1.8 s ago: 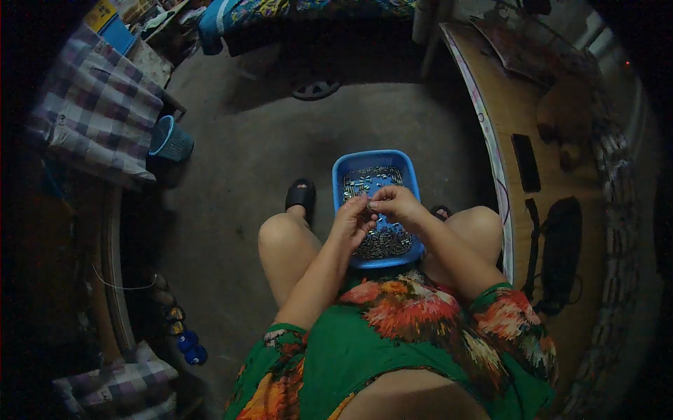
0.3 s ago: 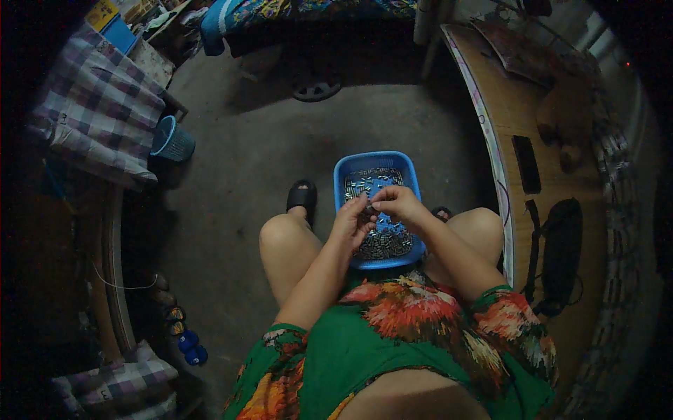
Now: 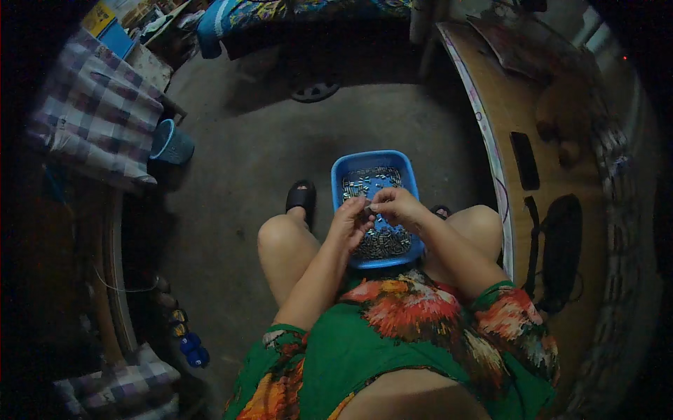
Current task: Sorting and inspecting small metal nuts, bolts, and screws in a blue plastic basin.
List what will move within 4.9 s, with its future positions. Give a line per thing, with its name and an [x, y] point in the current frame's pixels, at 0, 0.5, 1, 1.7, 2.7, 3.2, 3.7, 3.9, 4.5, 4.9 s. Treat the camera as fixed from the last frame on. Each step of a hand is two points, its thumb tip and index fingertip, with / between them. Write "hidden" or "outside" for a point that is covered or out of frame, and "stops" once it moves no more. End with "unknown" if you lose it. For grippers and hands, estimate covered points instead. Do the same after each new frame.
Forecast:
right hand: [375, 207]/[374, 205] [373, 208]/[372, 205] [381, 193]/[377, 194] [382, 194]/[376, 194] [375, 200]/[375, 200] [373, 205]/[374, 204] [371, 206]/[374, 203] [372, 207]/[378, 206] [381, 197]/[376, 193] [380, 197]/[376, 194]

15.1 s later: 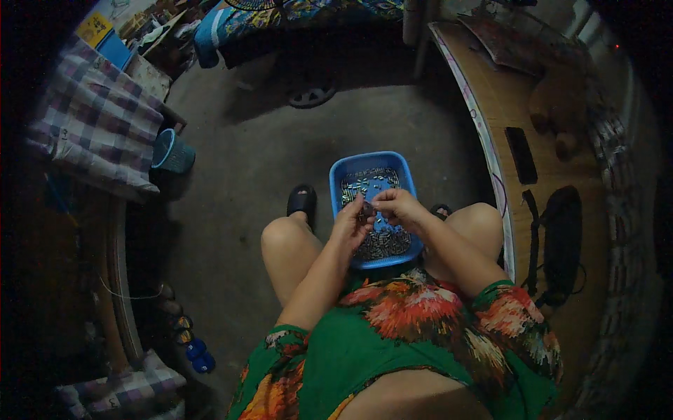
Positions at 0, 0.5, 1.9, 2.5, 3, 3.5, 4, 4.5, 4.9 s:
right hand: [374, 205]/[374, 204] [373, 207]/[374, 205] [375, 205]/[374, 203] [373, 207]/[371, 202] [372, 205]/[373, 203] [372, 207]/[374, 205] [385, 194]/[380, 196] [380, 198]/[379, 197] [378, 200]/[375, 201]

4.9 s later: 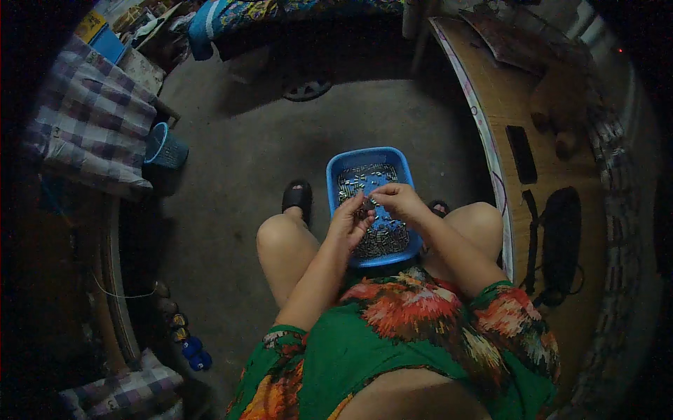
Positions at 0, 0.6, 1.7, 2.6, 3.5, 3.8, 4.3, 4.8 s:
left hand: [357, 192]/[365, 199] [357, 192]/[366, 199] [359, 192]/[366, 198] [344, 186]/[357, 192] [344, 188]/[355, 195] [345, 190]/[358, 195] [350, 190]/[361, 197] [352, 191]/[361, 198]

